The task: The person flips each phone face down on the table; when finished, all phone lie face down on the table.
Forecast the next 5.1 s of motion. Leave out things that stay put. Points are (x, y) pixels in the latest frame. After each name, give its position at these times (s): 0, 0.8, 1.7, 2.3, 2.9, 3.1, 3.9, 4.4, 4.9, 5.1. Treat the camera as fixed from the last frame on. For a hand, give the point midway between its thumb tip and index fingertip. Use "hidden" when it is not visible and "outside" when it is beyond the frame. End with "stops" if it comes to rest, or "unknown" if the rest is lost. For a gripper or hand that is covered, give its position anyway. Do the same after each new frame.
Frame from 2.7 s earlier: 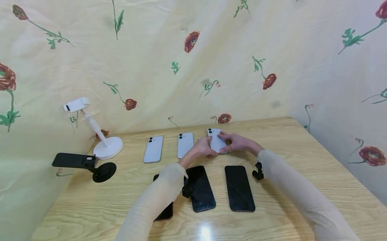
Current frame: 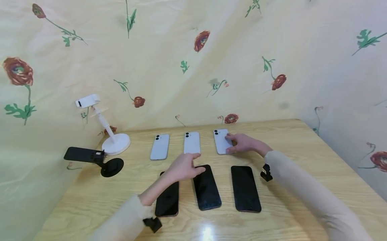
left hand: (209, 161) (173, 194) (175, 199) (177, 201) (177, 200) (177, 200) (176, 199) (176, 198) stops
right hand: (232, 143) (198, 166) (184, 186) (184, 187) (185, 190) (185, 190) (184, 188) (181, 185) (179, 182) (178, 181)

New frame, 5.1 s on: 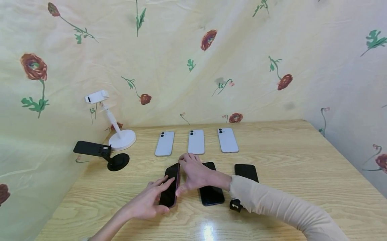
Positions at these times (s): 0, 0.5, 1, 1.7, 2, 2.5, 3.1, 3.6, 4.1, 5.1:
pink phone: (170, 185) (168, 184) (165, 183) (164, 183) (163, 184) (162, 184) (160, 185) (159, 185) (158, 185) (155, 186)
left hand: (179, 192) (176, 191) (172, 190) (169, 189) (168, 188) (168, 188) (166, 187) (165, 187) (163, 187) (159, 187)
right hand: (183, 177) (179, 177) (173, 176) (171, 173) (169, 174) (168, 174) (165, 176) (163, 183) stops

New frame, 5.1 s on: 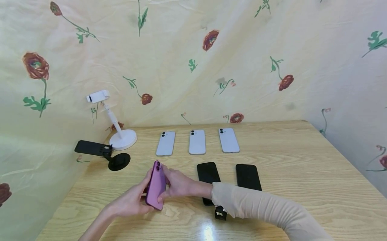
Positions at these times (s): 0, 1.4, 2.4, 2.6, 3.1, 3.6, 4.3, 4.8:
left hand: (161, 187) (158, 189) (158, 192) (158, 193) (158, 193) (159, 193) (180, 182) (201, 183)
right hand: (165, 181) (167, 185) (167, 190) (167, 191) (167, 191) (167, 192) (198, 177) (222, 170)

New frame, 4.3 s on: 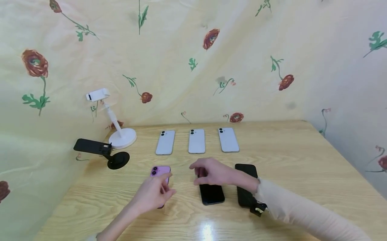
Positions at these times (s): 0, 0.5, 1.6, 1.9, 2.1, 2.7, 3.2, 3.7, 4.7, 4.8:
blue phone: (210, 184) (210, 184) (211, 182) (211, 182) (211, 181) (211, 181) (211, 179) (209, 177) (206, 176) (205, 176)
left hand: (180, 182) (201, 182) (218, 188) (219, 188) (219, 187) (219, 188) (219, 187) (218, 184) (213, 181) (213, 181)
right hand: (198, 176) (222, 170) (223, 174) (223, 174) (223, 174) (223, 174) (222, 172) (219, 168) (213, 164) (213, 164)

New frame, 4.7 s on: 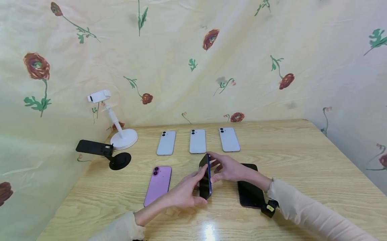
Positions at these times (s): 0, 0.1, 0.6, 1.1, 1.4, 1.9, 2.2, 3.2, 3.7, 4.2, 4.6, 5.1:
blue phone: (206, 177) (205, 177) (205, 176) (204, 175) (203, 175) (202, 175) (201, 176) (198, 177) stops
left hand: (213, 183) (212, 182) (211, 181) (210, 180) (210, 180) (209, 180) (208, 180) (205, 177) (203, 178) (201, 178) stops
right hand: (213, 165) (213, 165) (211, 164) (209, 164) (209, 164) (207, 165) (206, 169) (204, 172) (205, 172) stops

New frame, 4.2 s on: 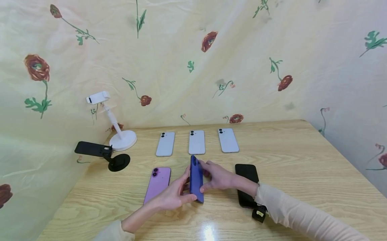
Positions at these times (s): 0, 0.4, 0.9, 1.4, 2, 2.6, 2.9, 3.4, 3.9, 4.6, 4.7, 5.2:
left hand: (200, 179) (199, 181) (198, 182) (198, 182) (197, 185) stops

